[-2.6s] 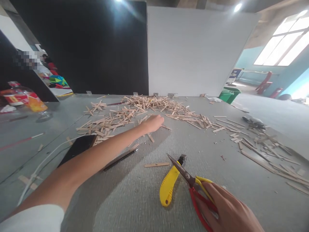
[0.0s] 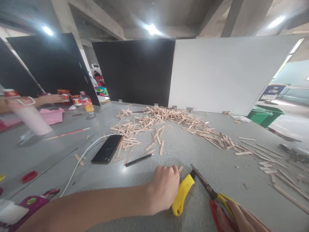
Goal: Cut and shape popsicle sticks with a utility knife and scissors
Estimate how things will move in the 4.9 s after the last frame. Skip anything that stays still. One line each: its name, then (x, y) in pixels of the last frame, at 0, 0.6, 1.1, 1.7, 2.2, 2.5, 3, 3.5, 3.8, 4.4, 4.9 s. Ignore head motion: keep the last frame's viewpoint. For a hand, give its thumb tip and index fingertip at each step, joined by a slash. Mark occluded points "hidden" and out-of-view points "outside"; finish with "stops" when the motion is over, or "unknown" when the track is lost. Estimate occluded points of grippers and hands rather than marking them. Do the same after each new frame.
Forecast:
red and yellow handled scissors: hidden hidden (217, 191) (235, 191) (242, 196) (245, 204) (259, 217) stops
yellow utility knife: (184, 191) (184, 191) (183, 193) (209, 174) (211, 173) (236, 190) (243, 196) stops
wooden popsicle stick: (180, 170) (176, 177) (176, 177) (176, 177) (176, 177) (176, 177) (176, 177) (186, 166) (192, 158) (191, 160) (192, 158)
wooden popsicle stick: hidden (165, 146) (170, 149) (170, 151) (167, 149) (170, 152) (172, 146) (174, 146) (184, 157) (181, 156) (183, 158)
left hand: (170, 186)/(173, 182) (169, 159)/(169, 153) (170, 159)/(169, 153) (170, 160)/(170, 152) (167, 157)/(167, 150) (167, 156)/(167, 149) (172, 157)/(171, 150) (173, 151)/(174, 151) (184, 162)/(185, 158) (177, 156)/(180, 163) (178, 161)/(181, 166)

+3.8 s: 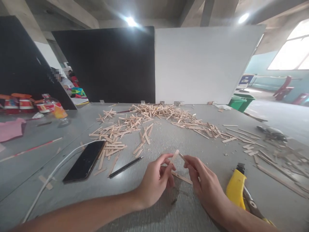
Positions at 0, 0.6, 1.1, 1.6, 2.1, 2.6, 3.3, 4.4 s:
wooden popsicle stick: (183, 157) (182, 159) (183, 156) (182, 157) (181, 157) (178, 162) (187, 187) (187, 187)
wooden popsicle stick: (174, 157) (172, 156) (174, 158) (174, 158) (173, 158) (176, 150) (184, 160) (199, 179)
left hand: (175, 163)/(176, 157) (167, 157)/(171, 164) (169, 163)/(172, 168) (171, 162)/(173, 168) (171, 159)/(171, 167) (168, 155)/(173, 161) (180, 174)/(188, 171) (203, 211)/(210, 191)
right hand: (191, 165)/(184, 161) (189, 164)/(185, 161) (189, 165)/(182, 164) (185, 168)/(179, 166) (184, 169)/(177, 167) (182, 173)/(172, 171) (194, 178)/(188, 173) (206, 229)/(185, 215)

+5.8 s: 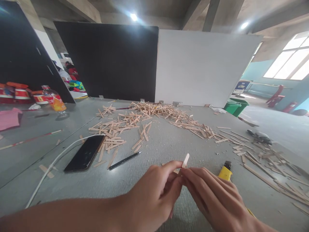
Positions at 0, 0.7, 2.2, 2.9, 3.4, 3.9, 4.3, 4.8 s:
wooden popsicle stick: (181, 176) (181, 176) (171, 164) (176, 158) (177, 161) (178, 152) (174, 159) (178, 152)
wooden popsicle stick: (184, 163) (172, 153) (169, 157) (170, 163) (173, 161) (166, 148) (168, 160) (163, 163)
left hand: (189, 176)/(192, 181) (173, 157)/(175, 160) (167, 153)/(167, 157) (173, 160)/(174, 165) (173, 158)/(175, 165) (162, 148)/(161, 159) (165, 156)/(164, 166) (161, 157)/(158, 159)
right hand: (194, 187)/(182, 174) (188, 162)/(187, 171) (178, 171)/(177, 175) (181, 163)/(182, 164) (183, 162)/(178, 161) (186, 156)/(184, 160) (186, 160)/(181, 160) (186, 156)/(184, 159)

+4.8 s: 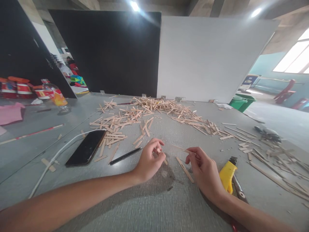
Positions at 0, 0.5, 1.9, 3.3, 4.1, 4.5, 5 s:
wooden popsicle stick: (185, 169) (185, 169) hidden hidden hidden (164, 176) (167, 168)
wooden popsicle stick: (181, 148) (180, 147) (173, 153) (177, 153) (166, 142) (166, 142) (163, 146)
wooden popsicle stick: (164, 159) hidden (167, 144) (167, 155) (159, 138) (158, 137) (156, 138)
left hand: (163, 153)/(159, 155) (167, 160)/(177, 160) (168, 154)/(170, 148) (178, 160)/(173, 159) (166, 145)/(166, 149) (164, 143)/(166, 143) (160, 142)/(163, 143)
right hand: (189, 152)/(186, 155) (189, 152)/(183, 152) (185, 164)/(176, 163) (183, 158)/(178, 159) (180, 160)/(177, 153) (174, 172)/(173, 177) (175, 170)/(168, 168)

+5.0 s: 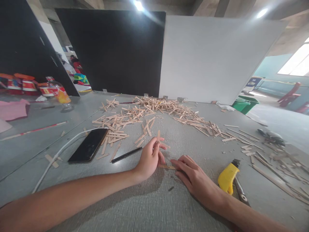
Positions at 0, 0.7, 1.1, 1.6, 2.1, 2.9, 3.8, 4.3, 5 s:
wooden popsicle stick: (168, 168) (172, 163) (178, 152) (181, 150) (180, 151) (179, 156) (182, 160) (181, 160) (179, 161)
wooden popsicle stick: (165, 146) (161, 148) (166, 155) (169, 159) (169, 163) (170, 165) (173, 169) stops
wooden popsicle stick: (158, 137) (158, 138) (164, 144) (169, 149) (170, 150) (171, 150) (174, 153) stops
left hand: (163, 141)/(165, 142) (163, 144)/(164, 143) (168, 148)/(170, 148) (171, 153)/(177, 155) (168, 159)/(180, 158) (173, 156)/(177, 166) (176, 162)/(188, 159) (173, 163)/(186, 156) (171, 164)/(183, 158)
right hand: (177, 170)/(169, 168) (183, 161)/(181, 167) (190, 155)/(189, 156) (191, 155)/(190, 159) (190, 156)/(189, 160) (190, 159)/(187, 164) (188, 156)/(188, 169) (186, 155)/(189, 169) (186, 158)/(188, 170)

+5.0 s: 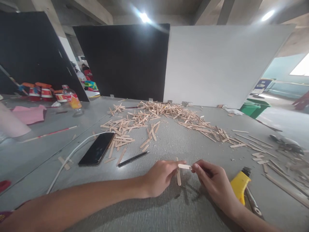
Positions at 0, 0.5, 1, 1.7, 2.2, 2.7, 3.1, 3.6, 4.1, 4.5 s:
wooden popsicle stick: (185, 167) (184, 169) (187, 167) (186, 171) (186, 173) (186, 174) (186, 176) (182, 170) (183, 169) (188, 162)
wooden popsicle stick: (179, 177) (178, 179) (179, 179) (180, 182) (179, 183) (178, 184) (179, 185) (180, 182) (185, 185) (185, 178)
wooden popsicle stick: (177, 160) (178, 160) (179, 162) (179, 163) (180, 165) (180, 165) (180, 166) (189, 173) (189, 172) (190, 165)
left hand: (177, 170)/(189, 165) (180, 170)/(190, 167) (182, 171)/(193, 172) (178, 175)/(192, 169) (179, 177)/(193, 170) (177, 178)/(190, 170) (178, 180)/(194, 175) (181, 172)/(188, 159) (182, 177)/(183, 152) (183, 169)/(181, 177)
right hand: (193, 165)/(194, 178) (191, 167)/(196, 181) (194, 169)/(185, 169) (193, 174)/(185, 171) (192, 177)/(186, 177) (193, 178)/(187, 179) (192, 180)/(186, 182) (191, 173)/(180, 169) (188, 174)/(178, 175) (193, 167)/(189, 166)

